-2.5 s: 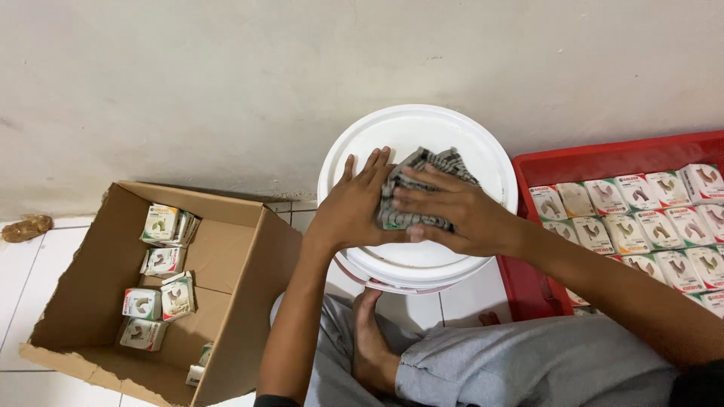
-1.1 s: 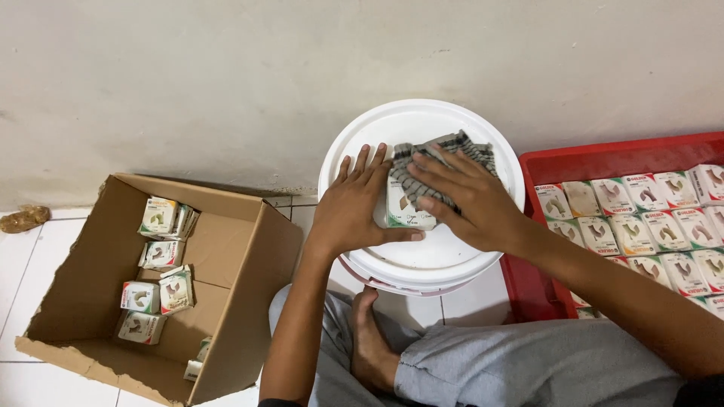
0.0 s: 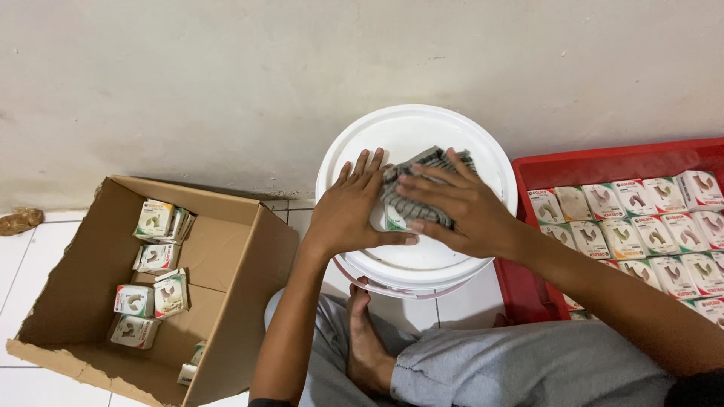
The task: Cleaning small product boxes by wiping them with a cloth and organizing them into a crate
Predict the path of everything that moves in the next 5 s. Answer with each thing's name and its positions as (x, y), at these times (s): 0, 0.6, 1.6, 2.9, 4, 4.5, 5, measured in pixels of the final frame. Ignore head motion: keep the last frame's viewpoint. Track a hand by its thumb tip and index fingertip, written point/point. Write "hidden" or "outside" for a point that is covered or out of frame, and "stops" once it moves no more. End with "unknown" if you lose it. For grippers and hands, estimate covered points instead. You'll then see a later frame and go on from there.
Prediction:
grey checked cloth: (430, 184) (436, 178) (425, 199) (439, 180) (432, 186) (430, 190) (423, 200)
right hand: (412, 227)/(399, 194) (413, 214)/(401, 179) (411, 244)/(390, 222) (409, 231)/(400, 179) (408, 240)/(394, 194) (407, 249)/(394, 197) (415, 255)/(394, 226)

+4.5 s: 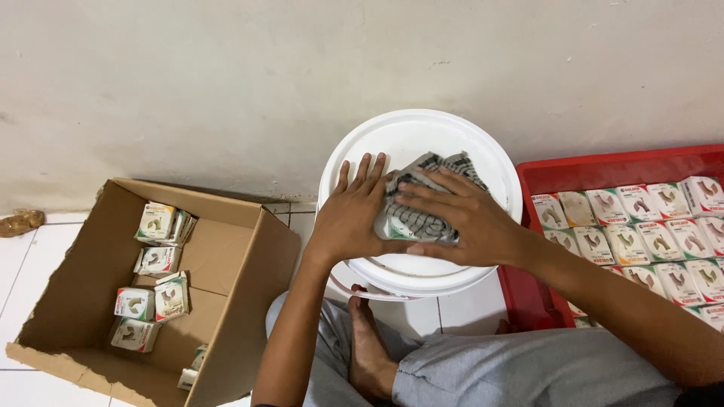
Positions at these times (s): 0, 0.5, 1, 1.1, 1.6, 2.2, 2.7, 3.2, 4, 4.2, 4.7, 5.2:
grey checked cloth: (433, 196) (426, 206) (430, 206) (429, 204) (435, 208) (430, 207) (429, 206) (433, 201) (441, 186) (440, 189) (446, 181) (444, 184)
left hand: (412, 251)/(394, 175) (404, 252)/(394, 174) (399, 248)/(391, 169) (408, 251)/(394, 170) (395, 245)/(394, 172) (408, 252)/(394, 171) stops
right hand: (410, 255)/(397, 203) (417, 261)/(397, 231) (416, 272)/(394, 235) (414, 261)/(397, 221) (420, 273)/(400, 234) (413, 272)/(394, 231) (415, 265)/(396, 224) (417, 263)/(394, 217) (415, 229)/(402, 188) (414, 241)/(399, 198) (422, 216)/(405, 184) (419, 219)/(403, 188)

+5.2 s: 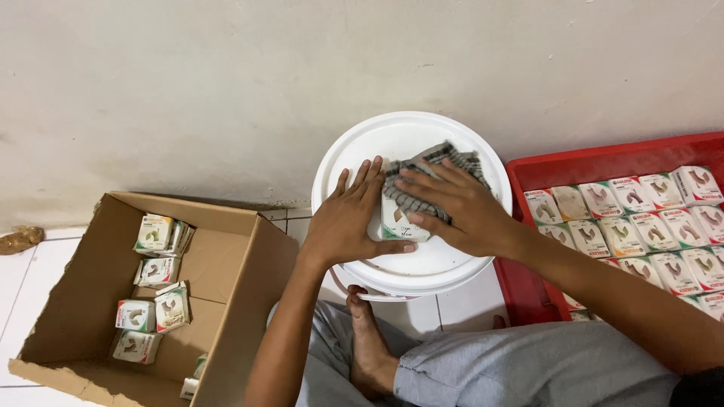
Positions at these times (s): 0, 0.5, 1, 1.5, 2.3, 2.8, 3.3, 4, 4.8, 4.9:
grey checked cloth: (436, 182) (428, 194) (419, 207) (420, 210) (437, 184) (421, 202) (419, 206) (420, 195) (452, 163) (451, 162)
right hand: (412, 218)/(396, 187) (409, 242)/(396, 210) (415, 252)/(392, 232) (415, 265)/(391, 240) (417, 213)/(399, 191) (412, 249)/(391, 230) (412, 265)/(391, 239) (418, 241)/(392, 216) (423, 241)/(410, 179) (426, 242)/(413, 174)

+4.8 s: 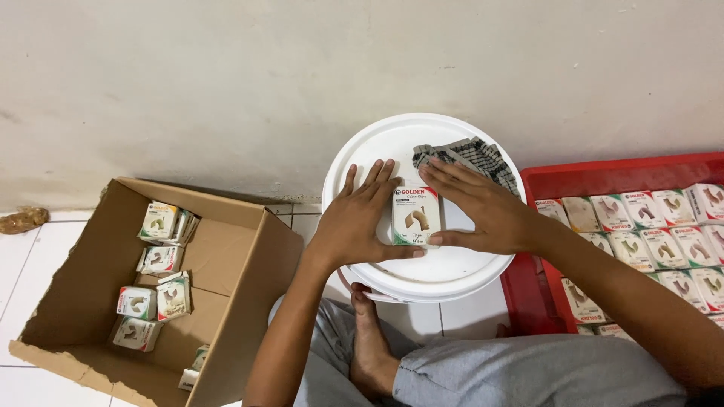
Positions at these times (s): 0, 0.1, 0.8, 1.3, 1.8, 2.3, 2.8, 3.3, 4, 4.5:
grey checked cloth: (468, 166) (468, 165) (469, 170) (469, 170) (469, 170) (459, 181) (428, 213) (428, 211) (436, 194) (432, 209)
left hand: (419, 258)/(399, 181) (416, 255)/(398, 180) (395, 258)/(399, 174) (405, 207)/(405, 191) (399, 230)/(384, 222) (402, 263)/(387, 177) (405, 256)/(397, 182) (403, 258)/(393, 177) (410, 256)/(392, 175) (412, 261)/(392, 179)
right hand: (434, 243)/(424, 180) (437, 245)/(426, 175) (433, 253)/(424, 178) (443, 225)/(428, 198) (444, 223)/(434, 219) (447, 223)/(442, 165) (423, 254)/(399, 238) (418, 262)/(400, 240) (414, 238)/(400, 209) (418, 264)/(400, 233)

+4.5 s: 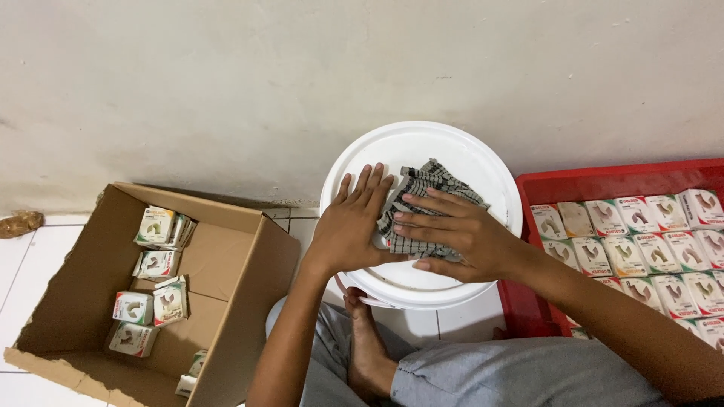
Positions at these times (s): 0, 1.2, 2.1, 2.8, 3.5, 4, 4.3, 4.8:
grey checked cloth: (429, 209) (425, 213) (449, 183) (442, 190) (441, 197) (449, 189) (433, 210) (444, 196)
left hand: (409, 261)/(390, 179) (397, 252)/(388, 171) (412, 255)/(387, 169) (410, 253)/(387, 171) (412, 254)/(388, 170) (413, 255)/(389, 171) (399, 252)/(387, 170) (413, 254)/(389, 171)
right hand: (416, 264)/(398, 233) (416, 282)/(397, 243) (416, 231)/(411, 183) (412, 257)/(401, 205) (413, 262)/(399, 211) (422, 225)/(410, 192) (421, 262)/(398, 239) (417, 243)/(401, 209)

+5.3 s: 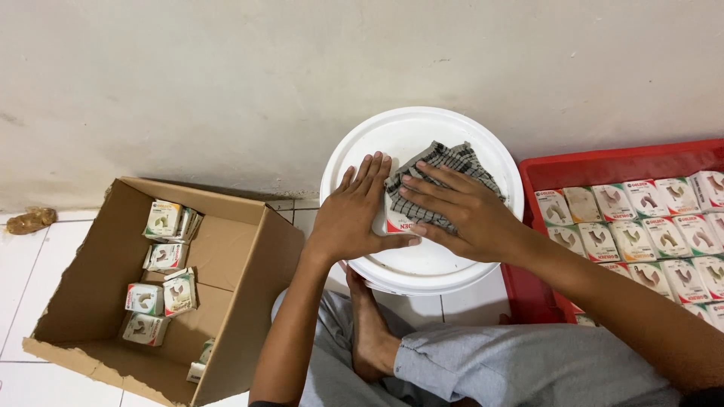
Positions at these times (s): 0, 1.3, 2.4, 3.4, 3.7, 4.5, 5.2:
grey checked cloth: (442, 185) (436, 192) (446, 178) (430, 200) (445, 178) (441, 181) (438, 190)
right hand: (416, 230)/(402, 196) (413, 251)/(395, 210) (411, 237)/(405, 181) (415, 275)/(392, 223) (412, 236)/(405, 177) (410, 247)/(399, 196) (413, 260)/(396, 209)

